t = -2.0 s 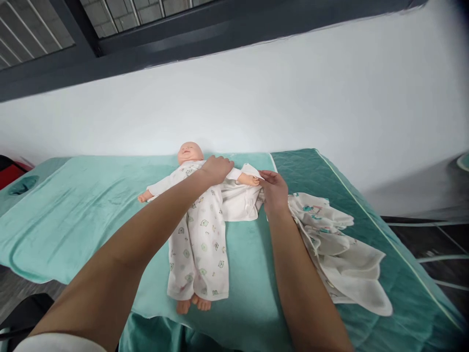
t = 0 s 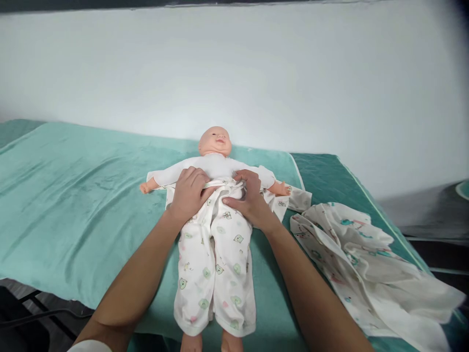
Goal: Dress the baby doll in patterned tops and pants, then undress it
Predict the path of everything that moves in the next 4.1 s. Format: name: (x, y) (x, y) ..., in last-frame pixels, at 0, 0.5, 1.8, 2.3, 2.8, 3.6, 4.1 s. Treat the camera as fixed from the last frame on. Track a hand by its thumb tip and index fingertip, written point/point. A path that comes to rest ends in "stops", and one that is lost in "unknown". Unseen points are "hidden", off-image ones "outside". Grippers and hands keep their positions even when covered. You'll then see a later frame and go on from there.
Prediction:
baby doll: (216, 184) (216, 184) (217, 185) (216, 190) (219, 197) (227, 181) (228, 189)
white patterned baby pants: (215, 252) (215, 252) (214, 251) (216, 256) (211, 256) (217, 231) (221, 235)
left hand: (216, 185)/(209, 187) (204, 183)/(200, 186) (199, 181)/(196, 184) (195, 214)/(192, 219) unknown
right hand: (222, 199)/(234, 181) (243, 193)/(250, 200) (235, 210)/(247, 214) (237, 202)/(248, 206) (235, 223)/(249, 232) (237, 203)/(245, 210) (247, 219)/(243, 214)

